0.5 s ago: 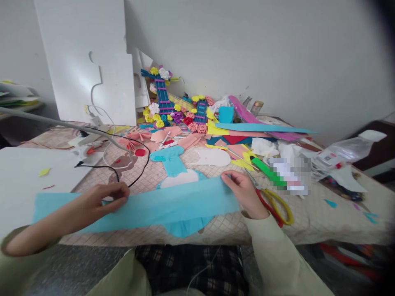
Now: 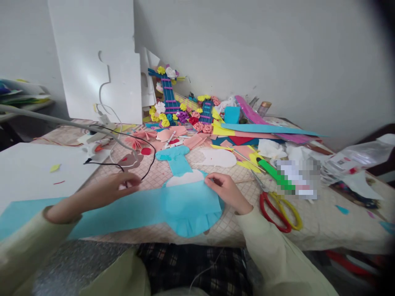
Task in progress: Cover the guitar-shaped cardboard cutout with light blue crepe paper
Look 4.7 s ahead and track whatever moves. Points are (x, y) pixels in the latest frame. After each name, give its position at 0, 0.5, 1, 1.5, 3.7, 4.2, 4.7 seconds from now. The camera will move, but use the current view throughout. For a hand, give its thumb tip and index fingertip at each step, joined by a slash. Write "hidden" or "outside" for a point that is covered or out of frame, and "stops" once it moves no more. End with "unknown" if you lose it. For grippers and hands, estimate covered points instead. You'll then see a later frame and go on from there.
light blue crepe paper strip: (117, 214) (128, 218) (139, 211) (138, 212) (206, 170) (188, 166) (187, 159)
left hand: (142, 189)/(143, 186) (197, 181)/(192, 188) (166, 190)/(153, 195) (157, 190)/(151, 197) (187, 145)/(188, 150) (182, 137)/(185, 142) (196, 191)/(198, 172)
right hand: (205, 181)/(204, 183) (203, 179)/(204, 181) (199, 168)/(200, 170) (201, 169)/(200, 169) (295, 213)/(294, 211) (217, 201)/(216, 208) (212, 200)/(215, 213)

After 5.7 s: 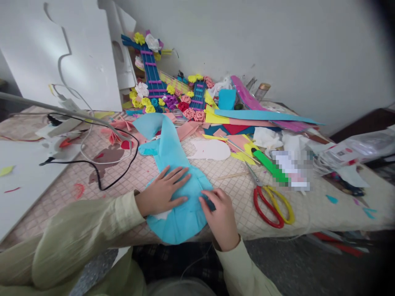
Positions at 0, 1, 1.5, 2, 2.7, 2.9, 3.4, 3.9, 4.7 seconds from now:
right hand: (203, 197)/(201, 194) (207, 195)/(201, 189) (204, 198)/(199, 191) (205, 199)/(200, 191) (203, 201)/(198, 191) (204, 202)/(199, 193) (270, 207)/(276, 200) (270, 198)/(271, 187) unknown

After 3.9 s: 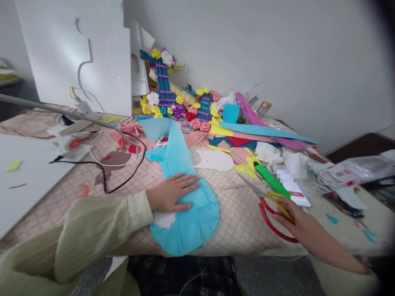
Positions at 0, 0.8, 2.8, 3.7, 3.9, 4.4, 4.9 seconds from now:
scissors with red and yellow handles: (270, 206) hidden hidden (221, 163) (221, 163) (227, 162) (262, 170)
left hand: (191, 210)/(202, 186) (191, 210)/(201, 186) (191, 210)/(201, 186) (191, 210)/(201, 186) (191, 210)/(201, 186) (192, 214)/(202, 186) (191, 199)/(194, 202)

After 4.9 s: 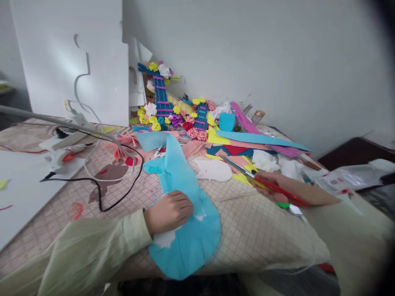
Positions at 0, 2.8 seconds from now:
light blue crepe paper strip: (178, 169) (188, 218)
scissors with red and yellow handles: (262, 183) (297, 240)
left hand: (192, 214)/(195, 217) (135, 218)/(140, 209)
right hand: (258, 180)/(260, 196) (261, 217)/(259, 211)

